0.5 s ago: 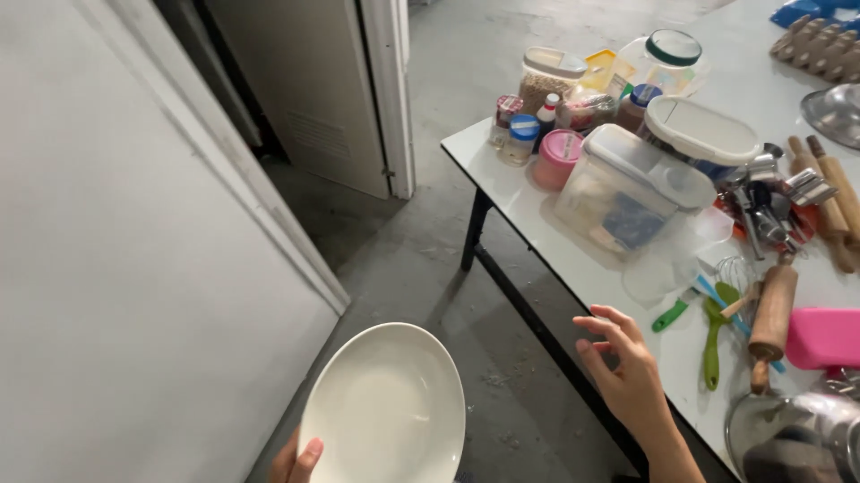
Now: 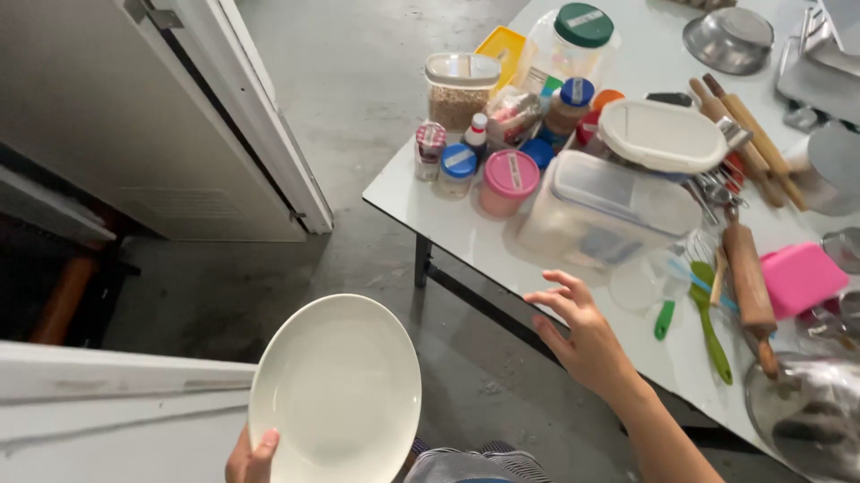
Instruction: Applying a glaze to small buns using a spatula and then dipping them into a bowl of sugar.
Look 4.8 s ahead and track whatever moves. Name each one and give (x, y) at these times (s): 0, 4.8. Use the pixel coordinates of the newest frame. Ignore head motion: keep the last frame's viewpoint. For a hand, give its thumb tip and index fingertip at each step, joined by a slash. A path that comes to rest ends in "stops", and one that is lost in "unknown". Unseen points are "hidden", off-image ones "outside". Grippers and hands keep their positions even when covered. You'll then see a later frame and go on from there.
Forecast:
large cream plate: (336, 392) outside
tall blue-lidded jar of brown powder: (568, 107) (571, 138)
left hand: (273, 433)/(271, 403) outside
right hand: (538, 324)/(531, 303) (567, 143)/(596, 133)

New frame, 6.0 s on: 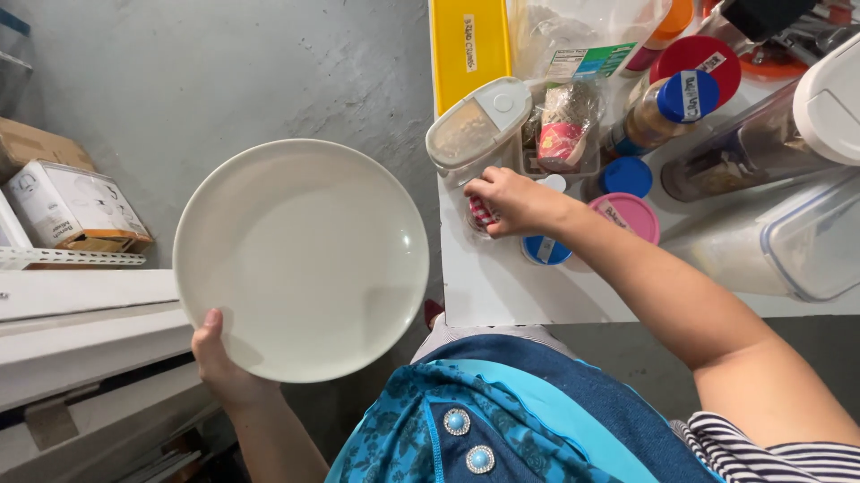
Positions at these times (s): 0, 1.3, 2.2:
large cream plate: (301, 260) (347, 241) (332, 241)
small clear jar with labelled blue lid: (546, 247) (540, 251) (528, 245)
left hand: (211, 315)/(227, 270) (254, 270)/(275, 243) (241, 273)/(264, 252)
right hand: (492, 231)/(467, 191) (538, 267)/(560, 222) (551, 267)/(572, 213)

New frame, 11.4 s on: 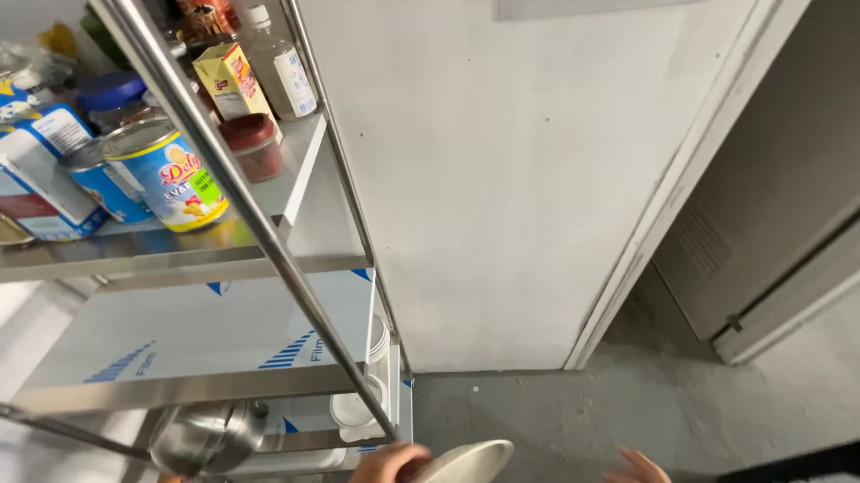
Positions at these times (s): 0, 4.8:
large cream plate: (465, 466) outside
left hand: (429, 472)/(426, 459) outside

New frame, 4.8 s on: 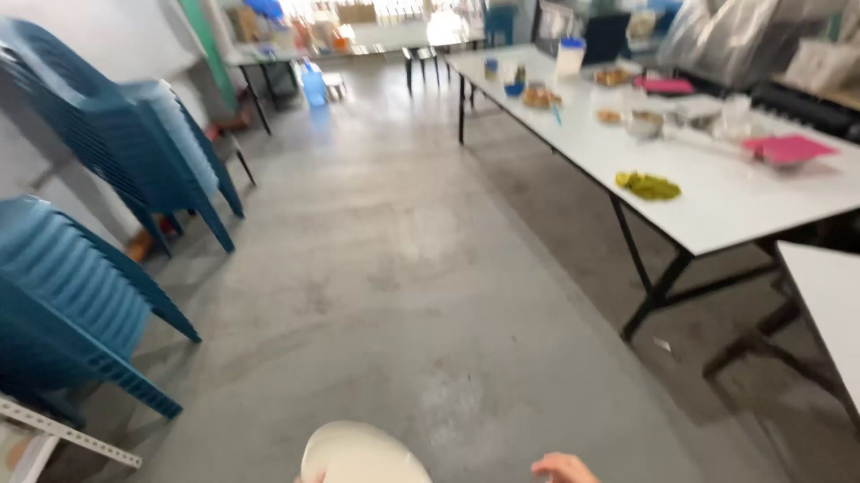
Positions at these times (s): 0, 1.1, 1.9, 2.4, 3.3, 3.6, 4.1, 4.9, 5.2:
large cream plate: (363, 459) (409, 190) (426, 119) (461, 70) (484, 71) (487, 74) (491, 88) (496, 72) (496, 72)
dark brown glazed bun: hidden (549, 89) (549, 89) (549, 89) (549, 89) (549, 89) (549, 89) (550, 89) (546, 66)
left hand: (331, 444)/(328, 444) (384, 171)/(386, 178) (409, 103)/(410, 110) (448, 54)/(447, 63) (476, 54)/(477, 60) (480, 56)/(482, 63) (483, 70)/(482, 76) (481, 58)/(479, 61) (489, 59)/(488, 62)
right hand: (547, 475)/(537, 459) (513, 171)/(512, 169) (508, 90)/(507, 91) (515, 82)/(516, 87) (519, 75)/(519, 77) (517, 76)/(519, 79) (527, 88)/(533, 90) (542, 90)/(561, 82) (539, 65)/(556, 63)

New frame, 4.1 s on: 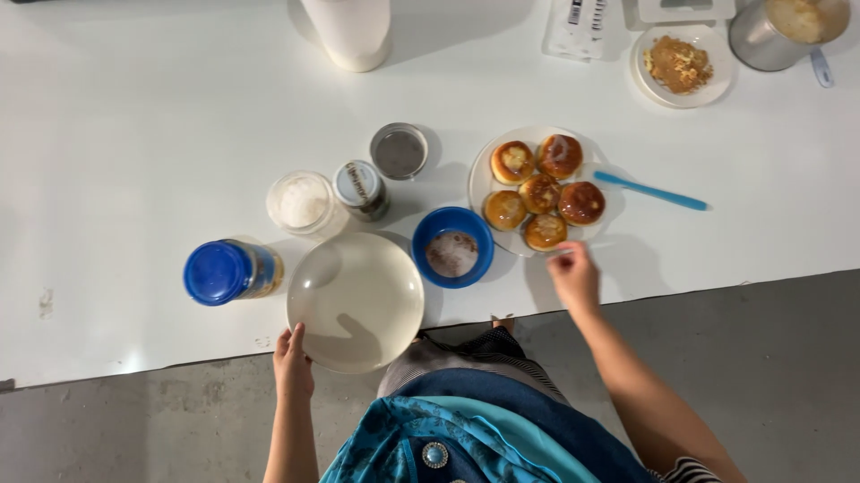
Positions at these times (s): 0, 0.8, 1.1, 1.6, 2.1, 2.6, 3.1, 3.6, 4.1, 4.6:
dark brown glazed bun: (580, 203) (582, 200) (566, 193) (449, 256) (443, 268) (442, 260) (446, 259) (450, 263) (451, 263) (454, 253)
left hand: (299, 325)/(300, 323) (318, 356)/(307, 357) (338, 329)/(326, 326) (341, 321)/(326, 315) (329, 322)/(313, 316) (324, 327)/(307, 322) (326, 326)/(307, 322) (322, 329)/(305, 325) stops
right hand: (545, 259)/(558, 245) (573, 222)/(598, 167) (555, 215)/(576, 160) (461, 279)/(435, 223) (455, 287)/(412, 248) (450, 283)/(427, 240) (459, 282)/(436, 237) (467, 283)/(435, 237) (461, 281)/(439, 240) (455, 259)/(451, 231)

